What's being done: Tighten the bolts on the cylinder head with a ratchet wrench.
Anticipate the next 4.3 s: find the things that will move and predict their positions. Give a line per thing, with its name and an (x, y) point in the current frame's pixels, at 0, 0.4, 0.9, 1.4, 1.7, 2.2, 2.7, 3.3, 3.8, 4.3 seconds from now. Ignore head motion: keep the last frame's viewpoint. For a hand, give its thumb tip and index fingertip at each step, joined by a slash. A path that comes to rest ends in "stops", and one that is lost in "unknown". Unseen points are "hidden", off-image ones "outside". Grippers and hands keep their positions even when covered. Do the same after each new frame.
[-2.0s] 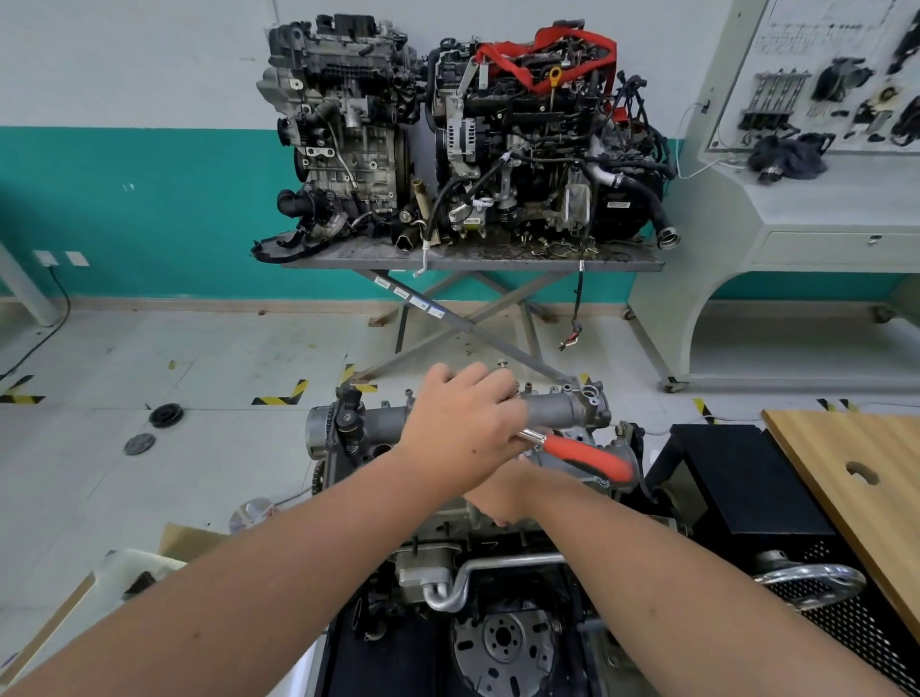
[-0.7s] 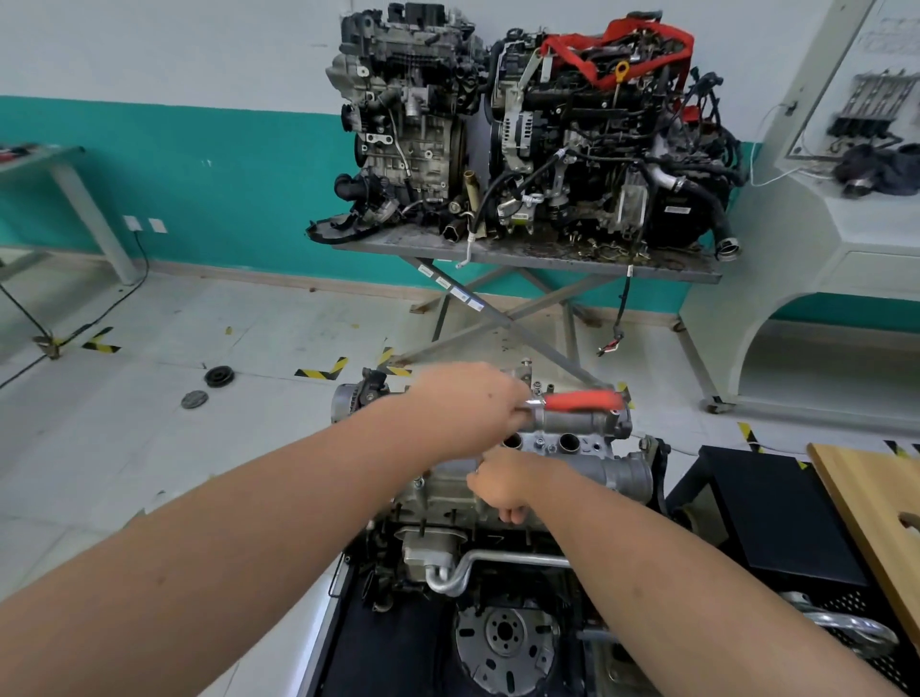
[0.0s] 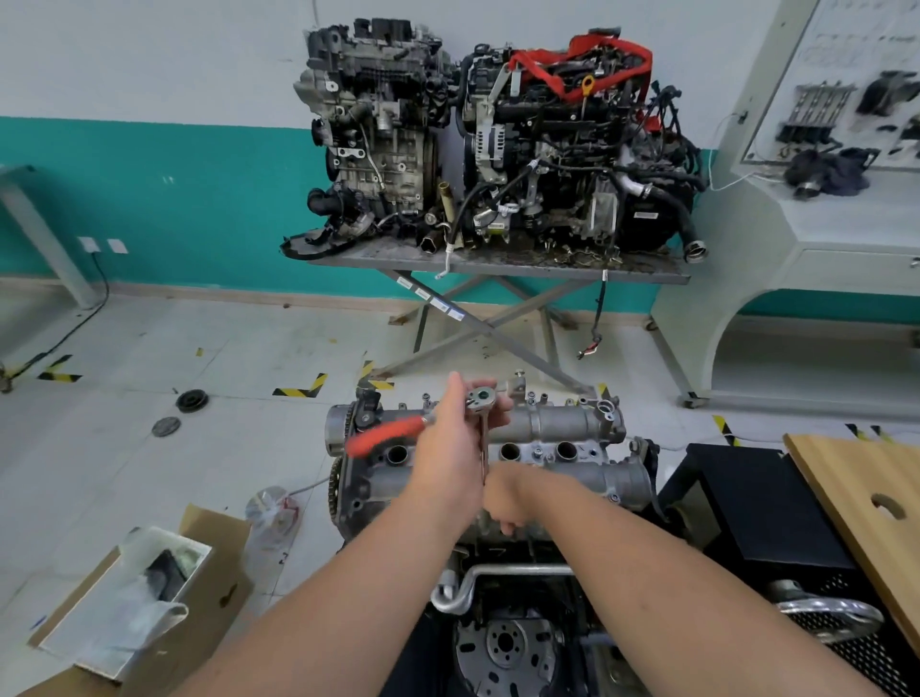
red-handled ratchet wrench with extension: (428, 420) (478, 373) (540, 452) (425, 416) (459, 369) (550, 403) (487, 450) (449, 373) (530, 387) (507, 449)
left hand: (466, 377)/(501, 382) (501, 371)/(505, 402) (545, 434)/(506, 432) (463, 375)/(500, 379) (476, 368)/(493, 386) (534, 403)/(508, 403) (517, 413)/(521, 399) (466, 366)/(486, 384) (524, 386)/(518, 424) (544, 421)/(545, 420)
right hand: (484, 497)/(489, 522) (480, 490)/(492, 523) (484, 497)/(495, 525) (481, 493)/(490, 530) (479, 490)/(491, 525) (485, 493)/(494, 526) (481, 487)/(474, 505) (482, 491)/(493, 526) (484, 491)/(496, 525) (487, 478)/(475, 493)

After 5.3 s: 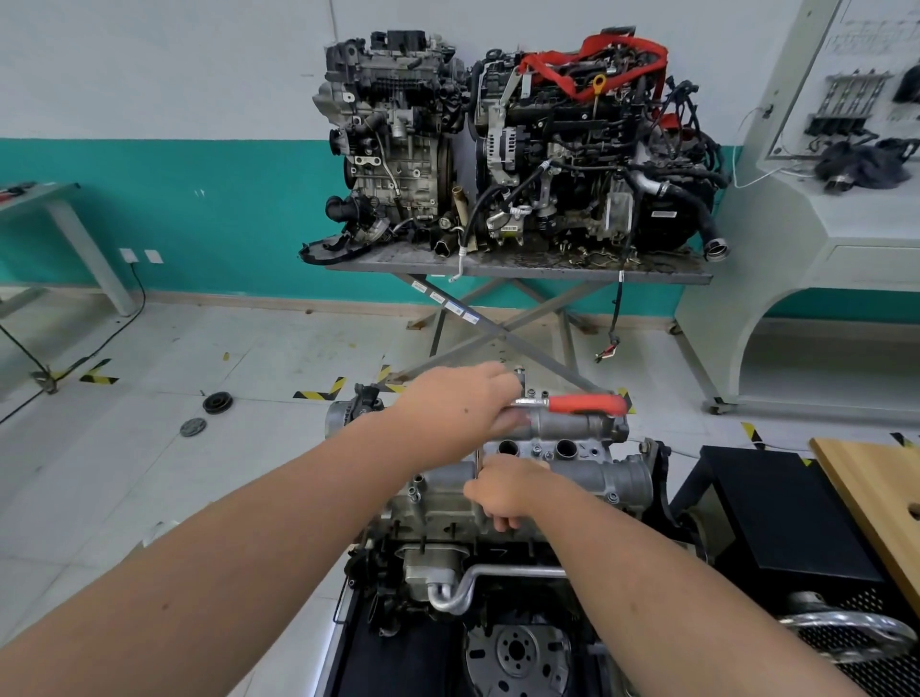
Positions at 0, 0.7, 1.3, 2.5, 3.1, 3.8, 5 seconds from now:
red-handled ratchet wrench with extension: (543, 404) (434, 422) (488, 365) (431, 374) (535, 386) (442, 427) (485, 451)
left hand: (527, 404)/(495, 407) (466, 369)/(500, 370) (500, 367)/(499, 401) (456, 360)/(479, 376) (524, 385)/(498, 397) (468, 372)/(498, 371) (515, 424)/(511, 416)
right hand: (477, 489)/(489, 519) (478, 492)/(483, 518) (473, 486)/(487, 521) (475, 486)/(486, 522) (476, 490)/(486, 522) (473, 488)/(480, 523) (479, 478)/(483, 501)

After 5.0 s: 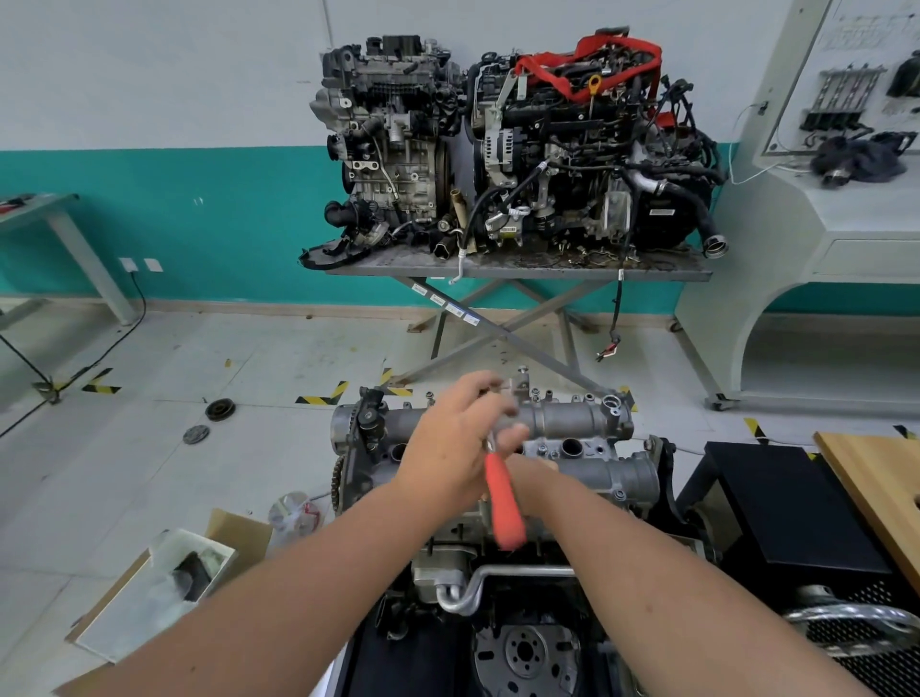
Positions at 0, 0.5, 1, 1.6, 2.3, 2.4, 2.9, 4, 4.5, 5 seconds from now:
red-handled ratchet wrench with extension: (492, 451) (433, 374) (464, 365) (444, 333) (388, 354) (389, 355) (428, 358) (424, 375) (448, 398) (361, 429)
left hand: (522, 424)/(517, 415) (459, 367)/(477, 393) (485, 358)/(487, 399) (467, 332)/(468, 370) (409, 349)/(417, 379) (412, 354)/(416, 382) (429, 358)/(435, 393) (428, 390)/(430, 388) (393, 355)/(425, 404) (412, 438)/(423, 422)
right hand: (486, 478)/(490, 502) (475, 482)/(488, 508) (479, 482)/(493, 508) (442, 463)/(457, 479) (413, 468)/(429, 500) (415, 468)/(435, 496) (420, 452)/(410, 461) (414, 361)/(386, 363) (429, 382)/(425, 374) (387, 412)/(372, 401)

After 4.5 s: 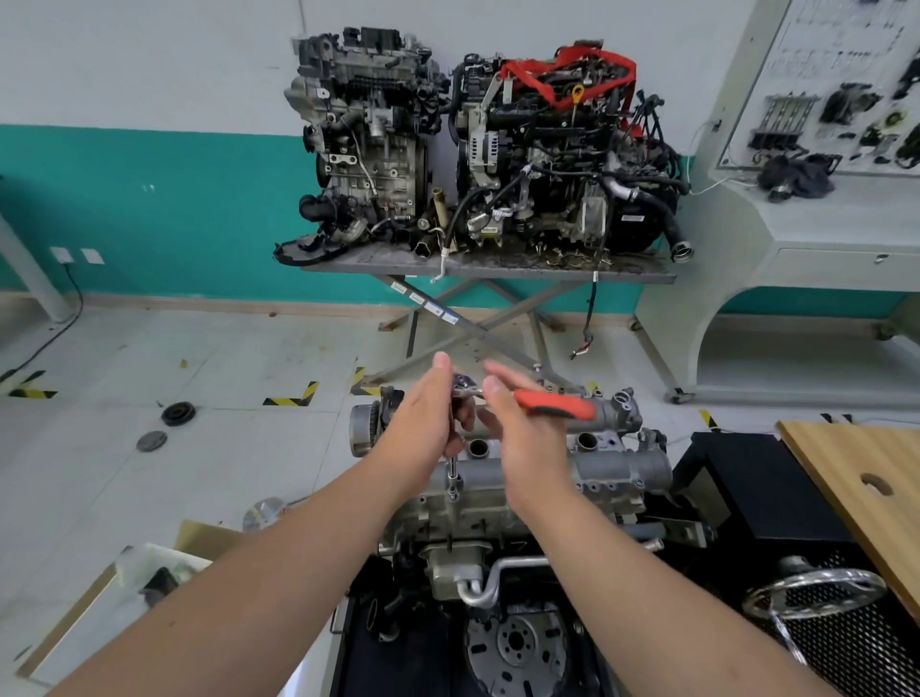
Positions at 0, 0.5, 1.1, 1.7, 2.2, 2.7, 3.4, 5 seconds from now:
red-handled ratchet wrench with extension: (503, 397) (408, 429) (507, 389) (404, 421) (402, 370) hidden hidden hidden
left hand: (451, 355)/(476, 402) (457, 436)/(463, 421) (466, 450)/(464, 478) (475, 477)/(470, 410) (424, 373)/(443, 376) unknown
right hand: (483, 381)/(478, 373) (440, 412)/(421, 401) (454, 355)/(445, 369) (434, 417)/(424, 386) (427, 426)/(411, 386) unknown

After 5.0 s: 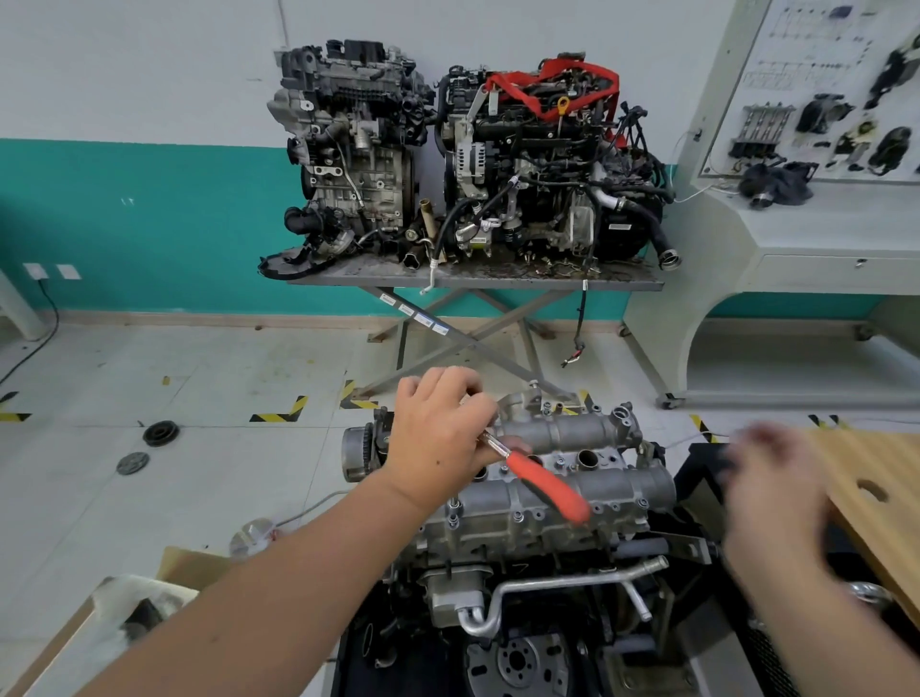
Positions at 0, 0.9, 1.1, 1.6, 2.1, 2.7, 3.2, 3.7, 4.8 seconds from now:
red-handled ratchet wrench with extension: hidden (451, 391) (493, 411) (419, 464) (448, 386) (419, 467) (443, 385) (446, 472) (499, 448)

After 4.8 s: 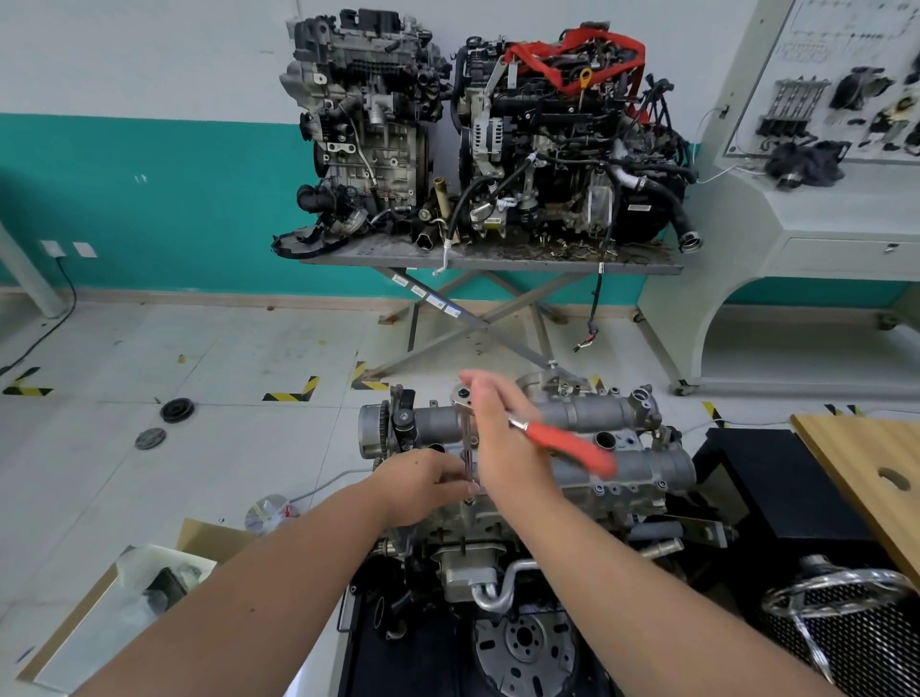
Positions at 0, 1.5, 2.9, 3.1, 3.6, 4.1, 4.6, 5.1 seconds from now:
red-handled ratchet wrench with extension: (520, 425) (482, 448) (492, 446) (440, 441) (460, 363) (520, 416) (468, 450) (439, 378)
right hand: (475, 378)/(455, 382) (451, 398)/(442, 378) (460, 395)/(449, 370) (466, 403)/(444, 390) (431, 393)/(434, 403) (476, 375)/(464, 341) (453, 405)/(434, 388) (443, 410)/(453, 419)

